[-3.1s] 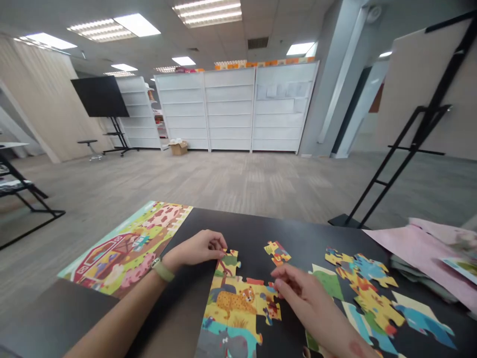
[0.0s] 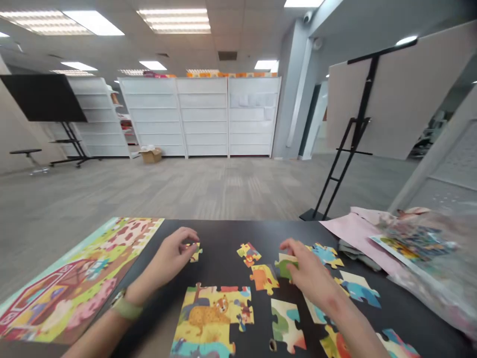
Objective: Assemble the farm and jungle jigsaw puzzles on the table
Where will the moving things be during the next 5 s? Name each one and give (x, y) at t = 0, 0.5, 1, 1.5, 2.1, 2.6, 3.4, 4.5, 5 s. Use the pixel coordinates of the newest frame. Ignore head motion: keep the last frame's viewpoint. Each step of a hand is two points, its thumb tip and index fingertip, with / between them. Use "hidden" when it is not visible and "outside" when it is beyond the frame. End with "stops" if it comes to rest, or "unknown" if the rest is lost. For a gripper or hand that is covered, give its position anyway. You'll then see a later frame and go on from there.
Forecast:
light green puzzle piece with cream edge: (286, 266) (233, 293) (221, 262) (218, 272) (211, 264) (212, 278) (218, 276) (220, 256) (219, 256)
yellow puzzle piece with dark blue and grey details: (300, 250) (300, 250) (300, 250) (300, 250) (300, 250) (300, 250) (300, 250) (300, 250) (286, 251)
left hand: (200, 244)/(199, 243) (227, 282)/(222, 268) (217, 261)/(218, 254) (213, 269)/(216, 265) (208, 253)/(214, 251) (214, 261)/(218, 264) (220, 262)/(228, 267) (215, 268)/(219, 263) (215, 272)/(218, 264)
right hand: (292, 269)/(279, 253) (239, 277)/(234, 266) (245, 277)/(234, 265) (245, 287)/(232, 276) (242, 301)/(231, 292) (244, 299)/(231, 294) (239, 298)/(228, 296) (267, 279)/(263, 256) (290, 268)/(293, 250)

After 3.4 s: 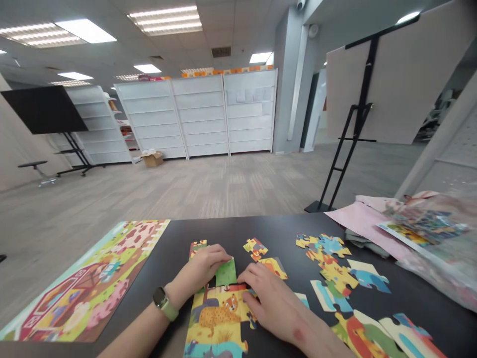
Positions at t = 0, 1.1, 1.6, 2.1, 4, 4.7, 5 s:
light green puzzle piece with cream edge: (226, 271) (226, 252) stops
treetop corner puzzle piece: hidden hidden hidden hidden hidden (227, 278) (202, 271)
yellow puzzle piece with dark blue and grey details: (306, 242) (306, 242) (293, 244) (259, 237) stops
left hand: (227, 258)/(235, 263) (222, 264)/(226, 259) (223, 268)/(226, 261) (222, 268)/(225, 263) (231, 273)/(233, 269) (224, 281)/(231, 271) (200, 269)/(203, 262)
right hand: (248, 292)/(237, 290) (275, 272)/(269, 250) (297, 260)/(299, 242) (289, 273)/(274, 255) unknown

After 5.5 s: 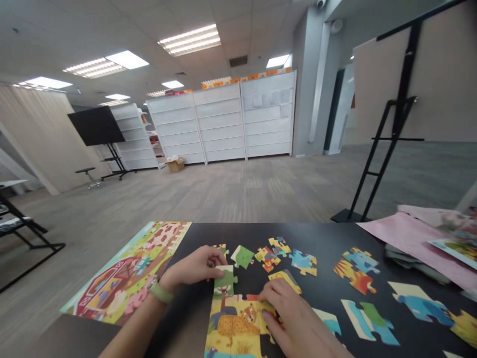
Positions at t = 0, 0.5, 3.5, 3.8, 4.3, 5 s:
treetop corner puzzle piece: (224, 278) (223, 282) (227, 292) stops
cream puzzle piece with green foliage and red patch: (327, 340) (327, 340) (327, 340) (327, 340) (327, 340) (250, 290)
left hand: (227, 275)/(225, 270) (222, 280)/(224, 270) (239, 256)/(243, 262) (249, 255)/(249, 243) (218, 236)/(221, 234) (234, 294)/(235, 269)

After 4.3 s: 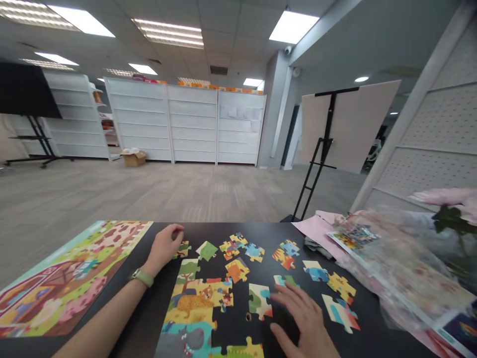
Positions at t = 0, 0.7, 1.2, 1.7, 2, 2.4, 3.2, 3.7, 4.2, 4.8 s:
cream puzzle piece with green foliage and red patch: (260, 300) (210, 275) (205, 283) stops
left hand: (183, 233)/(186, 231) (194, 281)/(197, 261) (196, 279)/(199, 260) (198, 277)/(205, 254) (201, 253)/(205, 243) (208, 261)/(212, 247) (186, 254)/(192, 245) stops
right hand: (277, 320)/(271, 298) (221, 283)/(212, 281) (215, 282)/(204, 288) (222, 281)/(204, 284) (236, 263)/(223, 263) (244, 258)/(235, 257) (234, 272)/(226, 269) (223, 285)/(214, 284) (253, 271)/(241, 265) (265, 271)/(265, 263)

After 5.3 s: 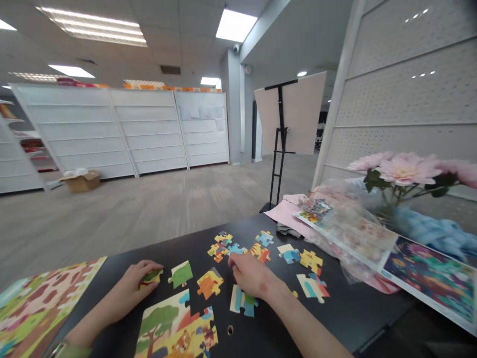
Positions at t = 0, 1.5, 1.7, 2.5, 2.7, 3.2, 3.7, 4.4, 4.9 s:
cream puzzle piece with blue cloud and red hill: (313, 287) hidden (249, 320) (194, 298) (193, 299) stops
left hand: (157, 279)/(163, 269) (156, 279)/(164, 269) (156, 279)/(164, 268) (153, 281)/(164, 267) (154, 279)/(164, 268) (155, 279)/(164, 269) (157, 278)/(162, 269) outside/(218, 304) outside/(208, 306)

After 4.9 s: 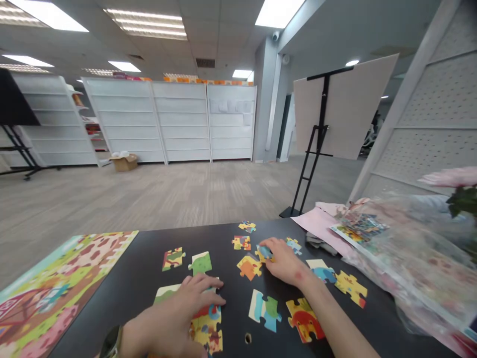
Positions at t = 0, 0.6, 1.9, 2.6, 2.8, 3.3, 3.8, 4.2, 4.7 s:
yellow puzzle piece with dark blue and grey details: (247, 227) (245, 228) outside outside outside outside outside hidden hidden
light blue and yellow puzzle piece: (265, 253) (263, 282) stops
left hand: outside/(227, 306) (197, 281)/(205, 273) (205, 319)/(211, 295) (204, 317)/(211, 295) (205, 317)/(211, 295) (204, 317)/(211, 294) (186, 260)/(189, 263) (168, 265)/(182, 256) (167, 261)/(178, 248)
right hand: (271, 262)/(258, 247) (255, 237)/(243, 229) outside outside outside outside (238, 316)/(227, 296) (253, 269)/(234, 253) (269, 264)/(255, 250)

